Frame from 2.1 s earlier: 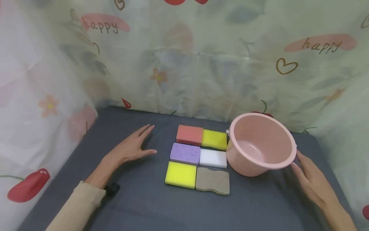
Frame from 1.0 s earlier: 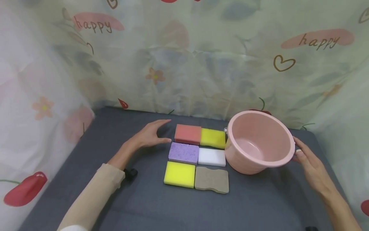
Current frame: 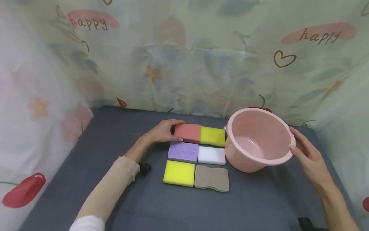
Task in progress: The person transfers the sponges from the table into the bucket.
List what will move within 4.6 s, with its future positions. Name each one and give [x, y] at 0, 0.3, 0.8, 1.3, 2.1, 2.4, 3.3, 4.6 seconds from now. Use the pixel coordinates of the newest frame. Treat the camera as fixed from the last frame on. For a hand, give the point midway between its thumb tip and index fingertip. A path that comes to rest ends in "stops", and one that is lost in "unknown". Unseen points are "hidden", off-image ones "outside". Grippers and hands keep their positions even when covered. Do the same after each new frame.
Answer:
coral red sponge: [187, 132] [187, 132] [185, 131] [184, 127] [200, 118] [206, 115] [244, 115] [266, 128]
left hand: [184, 130] [185, 130] [182, 129] [182, 124] [197, 116] [204, 113] [240, 112] [260, 126]

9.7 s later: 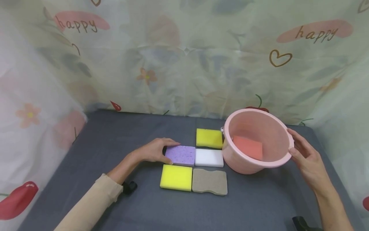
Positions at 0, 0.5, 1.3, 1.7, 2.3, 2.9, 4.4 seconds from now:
purple sponge: [180, 155] [178, 153] [178, 140] [184, 135] [193, 132] [213, 127] [256, 132]
left hand: [177, 152] [178, 150] [177, 140] [181, 136] [191, 131] [209, 127] [248, 132]

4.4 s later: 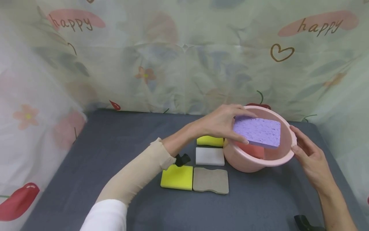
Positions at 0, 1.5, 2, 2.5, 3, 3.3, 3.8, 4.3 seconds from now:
purple sponge: [257, 132] [261, 145] [252, 151] stops
left hand: [250, 130] [253, 143] [252, 140] [246, 133] [229, 134] [219, 139] [200, 145] [186, 157]

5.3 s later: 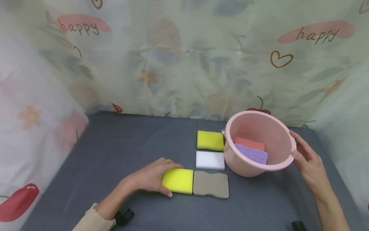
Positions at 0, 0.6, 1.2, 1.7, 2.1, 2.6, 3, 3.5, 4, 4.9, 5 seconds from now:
bright yellow scouring sponge: [178, 181] [176, 180] [180, 165] [189, 156] [199, 146] [217, 137] [233, 132] [246, 129] [257, 130] [261, 130] [261, 130]
left hand: [178, 178] [178, 175] [180, 161] [188, 153] [196, 143] [212, 134] [226, 130] [239, 125] [250, 127] [255, 127] [255, 127]

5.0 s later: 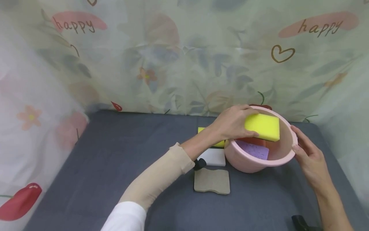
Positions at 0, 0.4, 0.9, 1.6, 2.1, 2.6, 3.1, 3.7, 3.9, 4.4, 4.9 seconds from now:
bright yellow scouring sponge: [262, 127] [264, 127] [263, 127] [256, 136] stops
darker yellow scouring sponge: [216, 142] [216, 142] [216, 142] [216, 142] [216, 142] [216, 142] [216, 142] [211, 138] [211, 138] [212, 136] [210, 134]
left hand: [255, 123] [259, 124] [259, 126] [238, 118] [224, 116] [215, 121] [210, 129] [209, 136] [209, 136] [209, 135] [208, 132]

